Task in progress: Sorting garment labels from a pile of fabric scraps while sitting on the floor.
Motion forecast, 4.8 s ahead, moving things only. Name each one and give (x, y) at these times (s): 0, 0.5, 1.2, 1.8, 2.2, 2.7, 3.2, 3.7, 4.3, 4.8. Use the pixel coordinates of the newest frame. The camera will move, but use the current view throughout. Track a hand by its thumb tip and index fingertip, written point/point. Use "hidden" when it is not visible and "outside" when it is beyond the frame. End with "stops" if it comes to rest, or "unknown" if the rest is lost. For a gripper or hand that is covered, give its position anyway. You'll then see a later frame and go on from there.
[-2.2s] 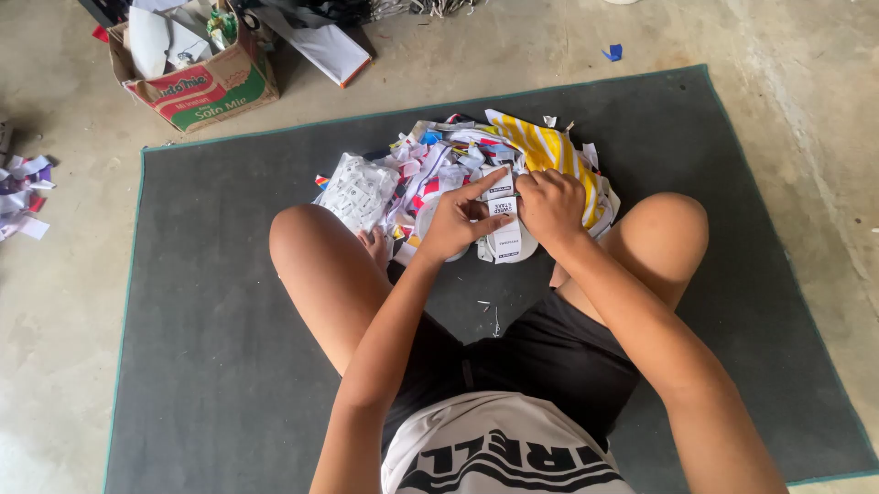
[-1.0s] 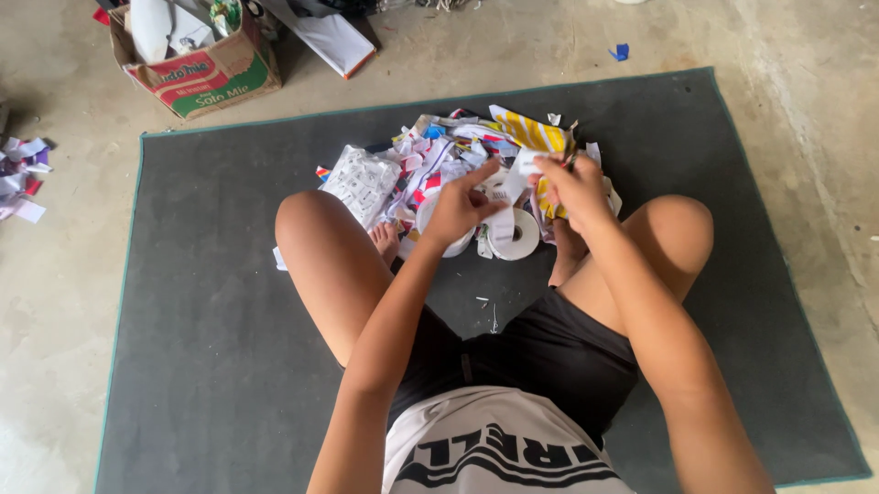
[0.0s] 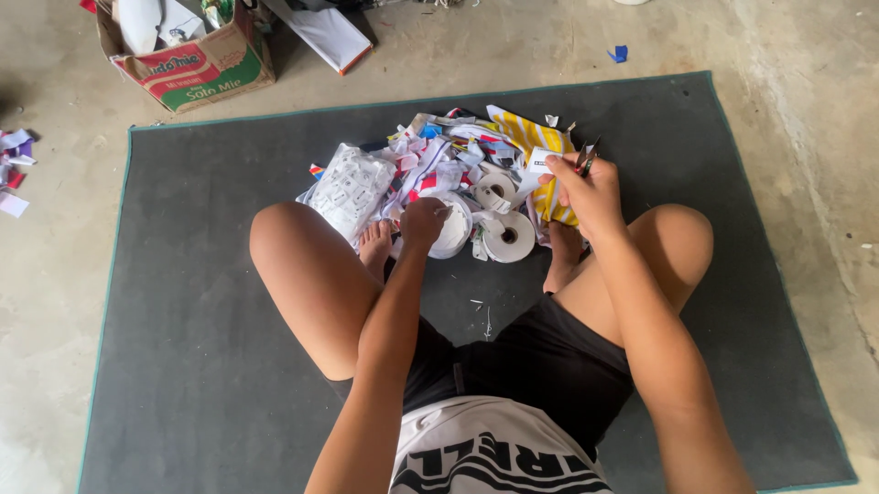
small thread snips: (586, 158) (582, 160) (521, 199) (514, 213) (511, 225) (518, 235) (529, 219) (520, 214) (542, 183) (537, 182)
long white printed label strip: (540, 163) (532, 166) (487, 200) (479, 205) (478, 208) (480, 203) (476, 197) (489, 209) (467, 200) (481, 213)
left hand: (444, 211)/(446, 207) (453, 207)/(448, 201) (483, 195)/(485, 168) (479, 205)/(472, 163) (479, 201)/(471, 154) (475, 193)/(446, 136) (426, 159)/(390, 129) (481, 194)/(472, 162) (466, 190)/(464, 166) (492, 212)/(486, 170)
right hand: (547, 158)/(548, 163) (545, 162)/(547, 164) (491, 215)/(497, 216) (491, 235)/(499, 235) (492, 252)/(509, 250) (505, 266)/(520, 260) (509, 240)/(516, 245) (494, 235)/(500, 232) (513, 181)/(537, 199) (535, 178)/(551, 187)

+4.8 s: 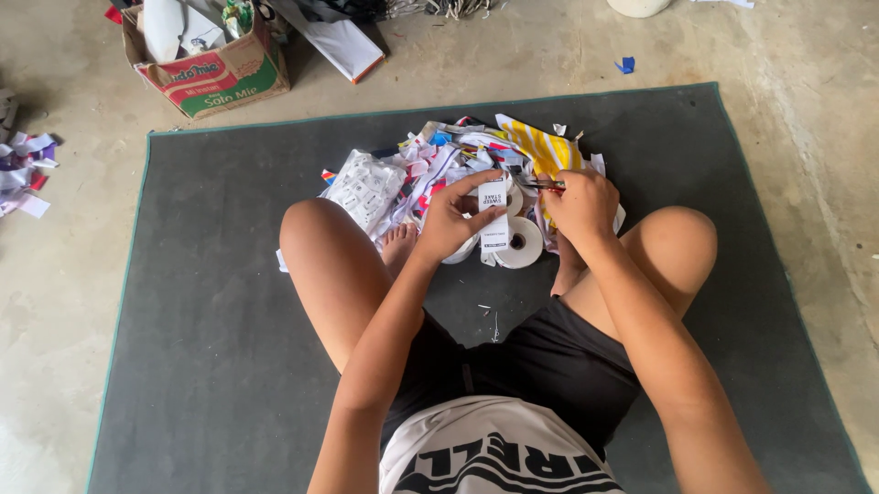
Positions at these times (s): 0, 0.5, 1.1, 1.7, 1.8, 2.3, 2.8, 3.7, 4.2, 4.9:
small thread snips: (547, 185) (529, 195) stops
long white printed label strip: (493, 213) (503, 213) (505, 211) (504, 210) (504, 210) (503, 210) (504, 210) (503, 210) (505, 208) (506, 195)
right hand: (545, 182)/(560, 191) (534, 197)/(545, 201) (533, 197)/(543, 198) (533, 196)/(543, 200) (532, 191)/(544, 200) (529, 192)/(542, 198) stops

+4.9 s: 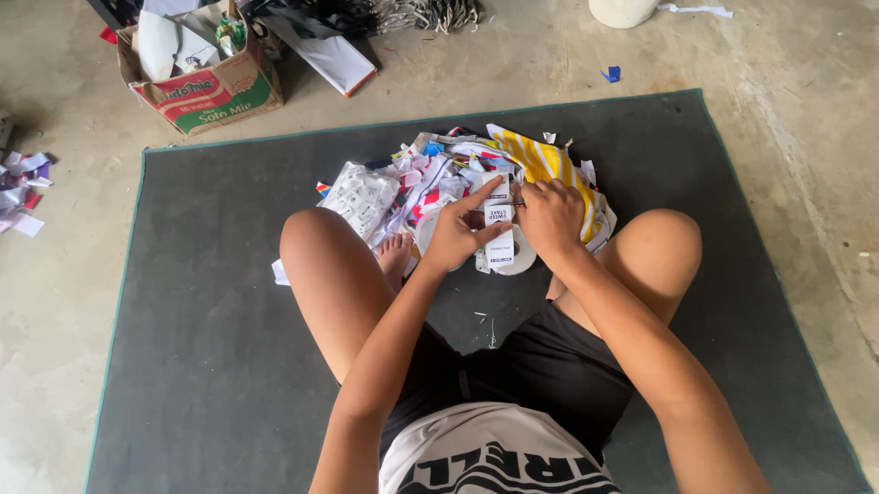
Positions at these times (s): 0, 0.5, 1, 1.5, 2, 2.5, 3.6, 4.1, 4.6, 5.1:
small thread snips: (518, 203) (516, 205) (516, 203) (557, 180) (553, 165) (608, 155) (569, 168) (577, 168) (572, 169) (562, 168)
long white printed label strip: (497, 203) (498, 193) (497, 190) (487, 184) (508, 176) (553, 169) (522, 186) (530, 186) (523, 187) (518, 190)
white garment label: hidden (500, 235) (500, 235) (492, 231) (502, 240) (460, 216) (459, 235) (453, 236) (453, 234) hidden
left hand: (506, 228)/(499, 178) (506, 227)/(499, 179) (507, 228)/(500, 179) (497, 223)/(486, 172) (507, 233)/(487, 170) (467, 204)/(457, 200) (447, 228)/(450, 224) (440, 228)/(438, 225) (438, 227)/(435, 224) (494, 183)/(488, 169)
right hand: (524, 200)/(528, 204) (524, 202)/(528, 206) (523, 201)/(528, 206) (528, 176)/(538, 199) (515, 171)/(515, 175) (568, 160)/(568, 160) (531, 180)/(532, 180) (540, 180)/(542, 181) (534, 181)/(536, 184) (527, 183)/(531, 184)

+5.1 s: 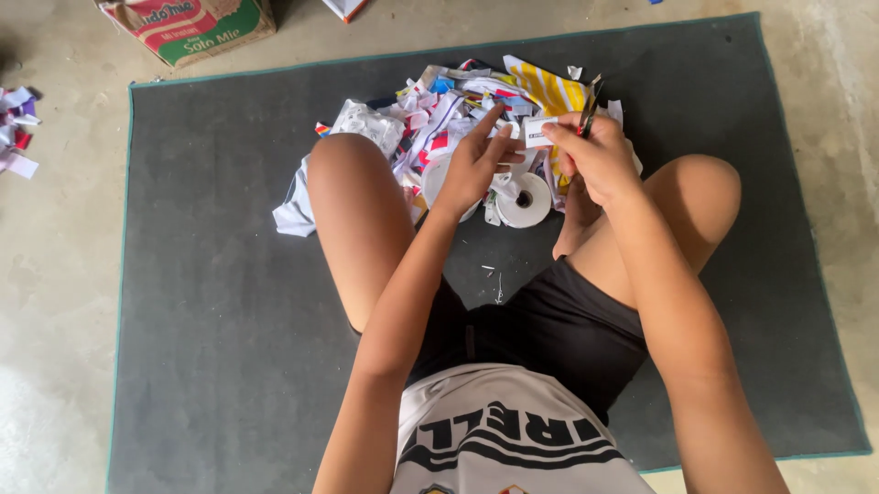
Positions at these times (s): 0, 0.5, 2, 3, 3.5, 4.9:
small thread snips: (589, 108) (551, 144) (554, 145) (545, 148) stops
long white printed label strip: (536, 134) (503, 139) (515, 163) stops
left hand: (508, 126)/(503, 109) (502, 142)/(494, 103) (522, 170)/(521, 123) stops
right hand: (547, 127)/(551, 127) (516, 167)/(521, 171) (561, 144)/(572, 145) (555, 148)/(564, 152) stops

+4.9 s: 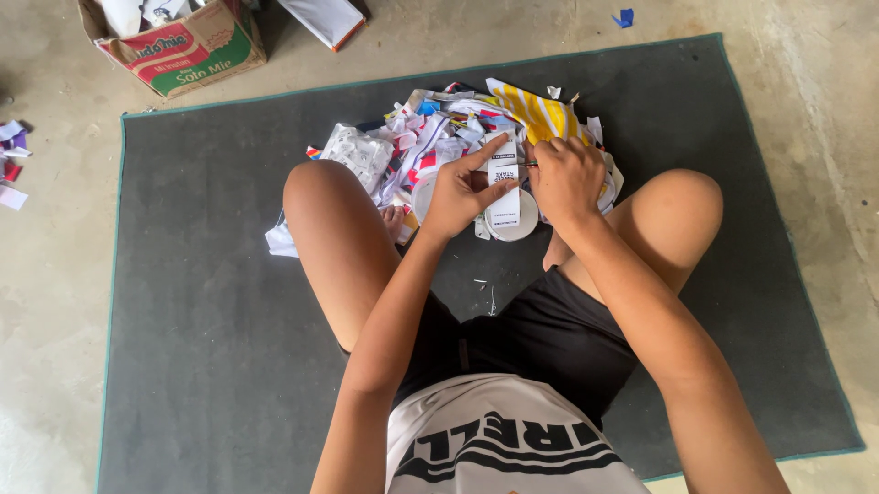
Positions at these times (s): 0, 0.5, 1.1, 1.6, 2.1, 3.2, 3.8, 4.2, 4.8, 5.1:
small thread snips: (529, 163) (526, 164) (522, 160) (527, 168) (526, 167) (521, 162) (587, 125) (603, 122) (589, 131) (554, 147)
long white printed label strip: (503, 176) (502, 174) (500, 163) (505, 153) (504, 150) (504, 148) (536, 139) (549, 137) (540, 144) (514, 165)
white garment label: hidden hidden hidden (505, 200) (503, 200) (502, 201) (498, 202) (444, 188) hidden hidden
left hand: (507, 185)/(499, 139) (509, 184)/(500, 137) (505, 181)/(495, 132) (513, 188)/(507, 139) (512, 188)/(505, 137) (512, 188)/(503, 136) (511, 185)/(495, 125) (447, 179)/(441, 167) (481, 171)/(471, 161) (520, 178)/(511, 131)
right hand: (536, 160)/(543, 167) (533, 155)/(541, 166) (531, 143)/(548, 162) (536, 158)/(542, 172) (531, 159)/(538, 167) (534, 165)/(544, 162) (548, 131)/(549, 131) (560, 126)/(561, 127) (547, 135)/(551, 139) (520, 166)/(520, 168)

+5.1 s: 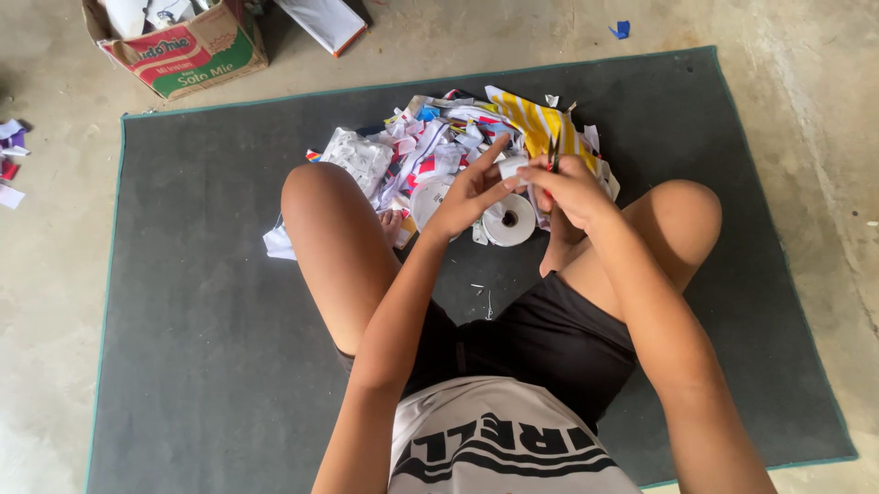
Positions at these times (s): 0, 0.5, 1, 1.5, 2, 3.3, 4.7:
small thread snips: (554, 152) (534, 178) (540, 172) (539, 164) (531, 174) stops
long white printed label strip: (514, 170) (487, 178) (489, 165) (494, 170) (503, 195) stops
left hand: (519, 182)/(511, 136) (481, 168)/(477, 135) (482, 174)/(477, 134) (501, 185)/(498, 146) (511, 195)/(509, 153) stops
right hand: (520, 171)/(519, 173) (504, 205)/(506, 208) (508, 188)/(517, 190) (536, 173)/(551, 171) (536, 176)/(545, 175) stops

